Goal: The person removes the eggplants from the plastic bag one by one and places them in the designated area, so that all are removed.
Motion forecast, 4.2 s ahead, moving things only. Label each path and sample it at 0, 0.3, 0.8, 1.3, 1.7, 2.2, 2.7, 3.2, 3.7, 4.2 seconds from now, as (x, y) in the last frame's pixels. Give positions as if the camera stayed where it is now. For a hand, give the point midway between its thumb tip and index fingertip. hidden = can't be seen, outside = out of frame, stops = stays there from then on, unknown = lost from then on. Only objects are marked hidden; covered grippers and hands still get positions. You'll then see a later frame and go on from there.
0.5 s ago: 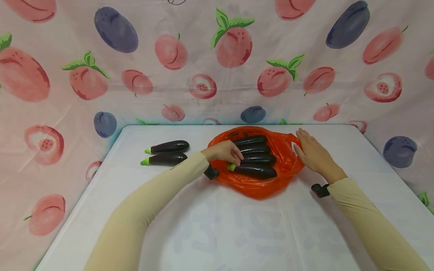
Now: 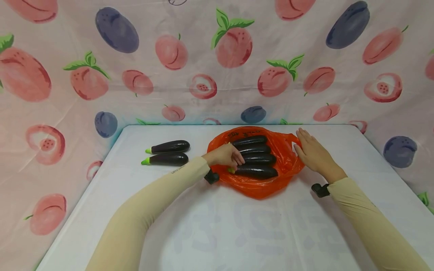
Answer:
dark purple eggplant: (254, 172) (254, 172) (256, 172) (256, 172) (258, 169) (261, 162) (261, 155) (253, 144) (239, 140) (227, 141)
left hand: (242, 166) (241, 168) (240, 169) (240, 170) (242, 166) (243, 161) (242, 154) (233, 146) (219, 144) (208, 146)

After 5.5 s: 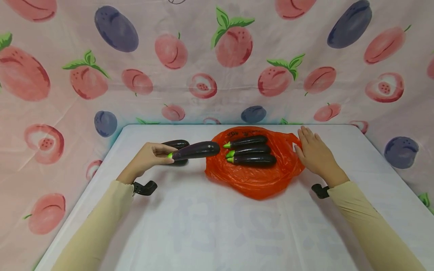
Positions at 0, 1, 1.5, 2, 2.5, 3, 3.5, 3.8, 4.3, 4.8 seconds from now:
dark purple eggplant: (195, 151) (172, 166) (167, 171) (165, 172) stops
left hand: (177, 156) (154, 169) (150, 172) (148, 173) (149, 174) (149, 173) (151, 173) (151, 172) (150, 169) (147, 166)

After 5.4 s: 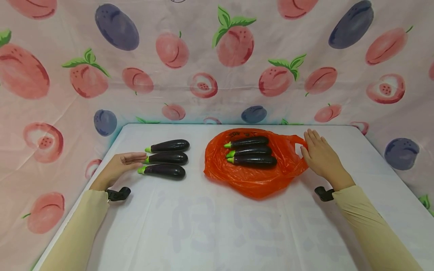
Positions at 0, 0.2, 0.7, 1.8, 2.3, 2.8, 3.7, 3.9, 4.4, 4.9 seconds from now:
left hand: (147, 160) (148, 158) (155, 154) (181, 148) (192, 145) (207, 144) (228, 142) (233, 143) (238, 151) (240, 154)

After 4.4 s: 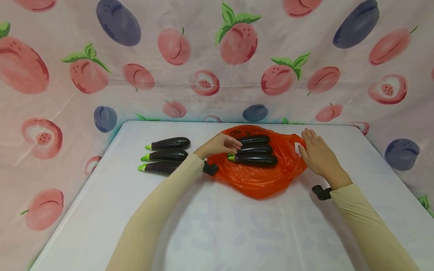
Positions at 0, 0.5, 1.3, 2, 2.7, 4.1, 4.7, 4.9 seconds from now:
dark purple eggplant: (254, 160) (254, 160) (254, 160) (258, 160) stops
left hand: (240, 149) (242, 153) (243, 154) (245, 157) (245, 162) (249, 158) (246, 156) (246, 157)

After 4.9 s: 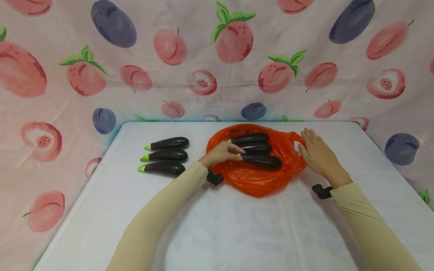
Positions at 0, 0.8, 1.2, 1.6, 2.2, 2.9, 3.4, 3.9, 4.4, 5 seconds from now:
dark purple eggplant: (259, 160) (257, 159) (253, 159) (249, 154) (239, 149) (216, 143) (206, 138) (189, 125) (178, 122) (172, 118)
left hand: (244, 156) (242, 153) (239, 154) (235, 149) (223, 145) (200, 140) (188, 134) (170, 124) (162, 118) (157, 117)

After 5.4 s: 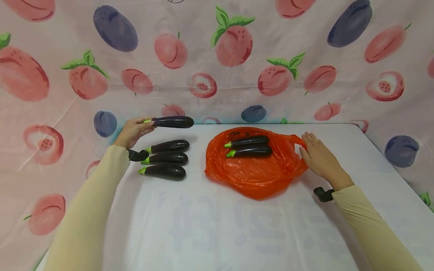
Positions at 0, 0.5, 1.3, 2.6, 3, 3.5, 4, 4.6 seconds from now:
dark purple eggplant: (170, 122) (170, 126) (170, 131) (169, 136) stops
left hand: (156, 121) (157, 123) (159, 126) (155, 135) (156, 138) stops

